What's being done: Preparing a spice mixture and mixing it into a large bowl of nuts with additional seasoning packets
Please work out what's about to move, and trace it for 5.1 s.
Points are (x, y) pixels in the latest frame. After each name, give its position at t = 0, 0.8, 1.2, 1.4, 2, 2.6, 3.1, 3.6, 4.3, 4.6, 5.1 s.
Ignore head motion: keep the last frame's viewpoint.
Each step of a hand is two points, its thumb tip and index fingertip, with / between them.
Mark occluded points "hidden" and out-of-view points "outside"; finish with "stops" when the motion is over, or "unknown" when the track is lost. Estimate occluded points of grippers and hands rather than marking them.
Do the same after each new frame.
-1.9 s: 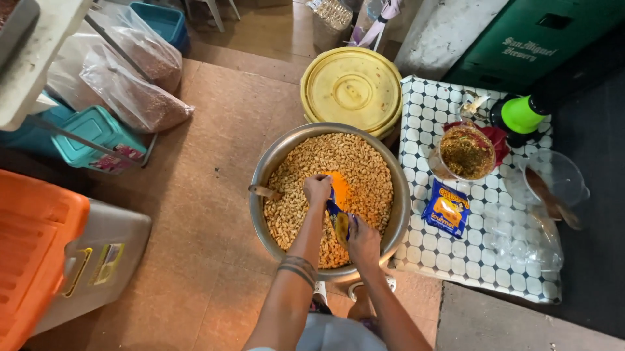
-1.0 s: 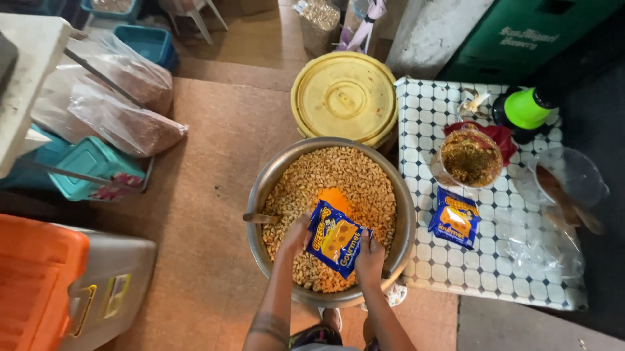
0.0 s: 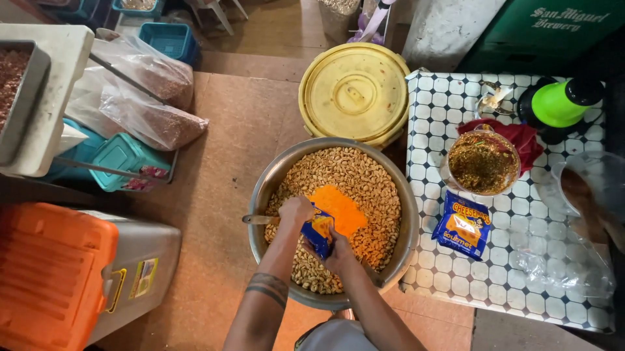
blue cheese powder packet: (318, 232) (316, 248) (314, 254) (319, 243) (489, 234) (498, 222) stops
wooden spatula: (261, 219) (261, 219) (261, 219) (261, 219) (261, 219) (261, 219) (261, 219) (265, 216) (271, 195) (289, 201) (268, 193)
dark-handled wooden spatula: hidden (370, 273) (370, 273) (370, 273) (370, 273) (370, 273) (368, 273) (371, 271) (391, 260) (362, 248) (377, 264)
left hand: (305, 204)/(304, 215) (300, 230)/(297, 229) (300, 235)/(292, 232) (305, 234)/(296, 224) (474, 235)/(454, 224) (339, 276)/(340, 267) (254, 230)/(252, 223) (251, 223)/(251, 222) (266, 196)/(257, 199) (281, 201)/(279, 206) (258, 205)/(253, 213)
right hand: (329, 222)/(314, 231) (325, 247)/(318, 254) (334, 259)/(327, 264) (376, 278)/(367, 266) outside (450, 305)/(442, 302) (373, 287)/(380, 288) (370, 282)/(374, 287) (394, 266)/(396, 273) (365, 252)/(370, 262) (376, 270)/(380, 282)

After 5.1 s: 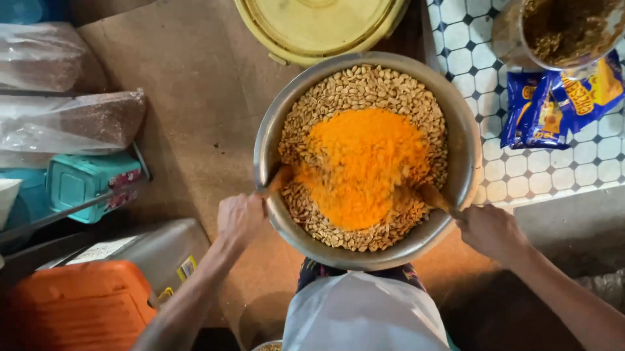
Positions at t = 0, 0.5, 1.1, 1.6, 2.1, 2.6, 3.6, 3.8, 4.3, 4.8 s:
wooden spatula: (276, 182) (295, 173) (311, 175) (278, 159) (307, 153) (316, 165) (295, 125) (318, 150) (290, 145) (319, 108)
dark-handled wooden spatula: (436, 200) (414, 183) (419, 199) (445, 182) (411, 178) (412, 180) (440, 146) (420, 163) (428, 159) (421, 128)
left hand: (274, 206)/(271, 215) (298, 188)/(290, 184) (298, 189)/(289, 190) (279, 186)/(270, 192) (306, 182)/(298, 175) (308, 174)/(300, 176) (282, 141)/(279, 152) (311, 162)/(302, 164) (291, 151)/(283, 156) (304, 131)/(298, 135)
right hand: (446, 216)/(453, 224) (417, 191)/(426, 193) (438, 209)/(435, 208) (457, 207)/(454, 209) (418, 185)/(420, 182) (417, 188)/(421, 187) (444, 161)/(458, 173) (424, 173)/(421, 165) (442, 173)/(444, 167) (435, 160)/(443, 157)

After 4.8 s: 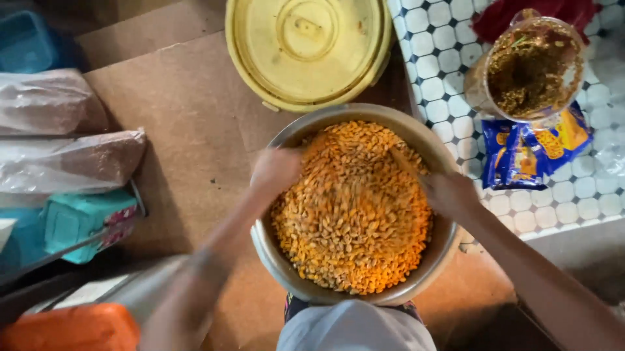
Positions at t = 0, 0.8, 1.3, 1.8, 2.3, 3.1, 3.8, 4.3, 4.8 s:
wooden spatula: (311, 150) (269, 218) (278, 244) (315, 262) (319, 272) (275, 225) (304, 226) (298, 217) (278, 215)
dark-handled wooden spatula: (408, 168) (427, 232) (424, 247) (395, 265) (394, 270) (430, 233) (399, 234) (405, 237) (420, 241)
left hand: (296, 172)/(291, 175) (257, 241)/(253, 255) (272, 256)/(267, 264) (313, 277)/(316, 276) (328, 274)/(322, 291) (272, 247)/(267, 248) (295, 234)/(292, 234) (284, 238)/(278, 234) (267, 235)/(261, 238)
right hand: (422, 201)/(430, 196) (450, 260)/(430, 257) (436, 263)/(435, 259) (399, 271)/(394, 263) (394, 273)/(405, 287) (436, 252)/(441, 250) (407, 241)/(402, 233) (411, 246)/(417, 245) (430, 257)/(436, 257)

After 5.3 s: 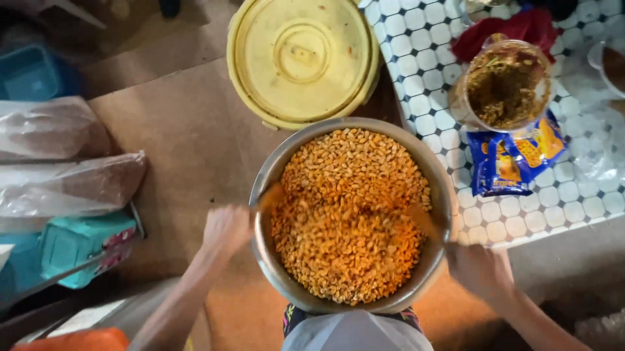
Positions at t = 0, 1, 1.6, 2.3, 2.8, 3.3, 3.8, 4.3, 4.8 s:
wooden spatula: (268, 200) (286, 178) (319, 177) (294, 212) (285, 231) (276, 251) (298, 274) (307, 276) (309, 245)
dark-handled wooden spatula: (428, 225) (424, 199) (393, 201) (416, 237) (412, 245) (412, 266) (392, 282) (394, 281) (410, 265)
left hand: (264, 226)/(267, 234) (279, 199)/(267, 205) (309, 197)/(302, 201) (273, 250)/(267, 251) (281, 267)/(273, 262) (275, 278)/(270, 279) (291, 294)/(292, 296) (300, 304)/(304, 309) (297, 282)/(295, 279)
right hand: (440, 251)/(429, 243) (433, 226)/(438, 227) (398, 208)/(396, 203) (440, 270)/(446, 266) (427, 268)/(435, 262) (409, 287)/(422, 291) (392, 303)/(396, 297) (410, 312)/(413, 313) (428, 307)/(434, 292)

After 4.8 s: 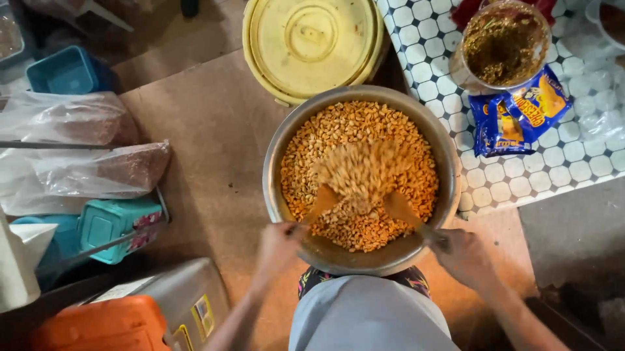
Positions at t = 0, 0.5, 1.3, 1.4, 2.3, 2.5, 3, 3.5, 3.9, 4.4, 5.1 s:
wooden spatula: (317, 208) (283, 192) (269, 193) stops
dark-handled wooden spatula: (410, 216) (429, 212) (432, 228) stops
clear plastic bag of blue packets: hidden hidden hidden hidden (512, 174) (508, 173) (507, 181) outside outside outside outside
left hand: (305, 228)/(304, 229) (279, 200)/(275, 199) (506, 269)/(500, 261) (481, 226)/(482, 207) (494, 199)/(490, 189) (504, 185)/(509, 175) (505, 182)/(492, 186) outside outside outside outside
right hand: (426, 249)/(432, 238) (442, 223)/(453, 208) (530, 330)/(525, 321) (514, 311)/(513, 307) (495, 247)/(490, 242) (475, 285)/(474, 287) (443, 303)/(438, 301) (617, 350)/outside outside outside outside

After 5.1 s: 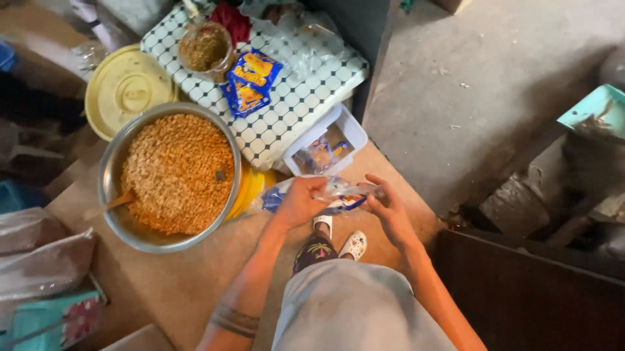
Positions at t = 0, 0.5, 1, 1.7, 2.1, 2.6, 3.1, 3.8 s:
clear plastic bag of blue packets: (317, 197) (323, 194) (300, 75) (304, 23) (309, 42) (321, 49) (320, 55) (320, 55)
blue cheese powder packet: hidden (336, 199) (309, 86) (355, 22) (372, 120) (376, 140) (322, 108) (181, 171)
left hand: (343, 202)/(327, 200) (330, 155)/(307, 169) (285, 45)/(268, 61) (302, 31)/(293, 27) (303, 71)/(300, 54) (297, 54)/(282, 51) (284, 95)/(302, 94) (119, 161)/(112, 153)
right hand: (368, 198)/(374, 175) (361, 206)/(357, 193) (332, 71)/(334, 70) (386, 23)/(380, 41) (401, 120)/(394, 131) (402, 144)/(399, 149) (355, 102)/(359, 121) (202, 136)/(211, 146)

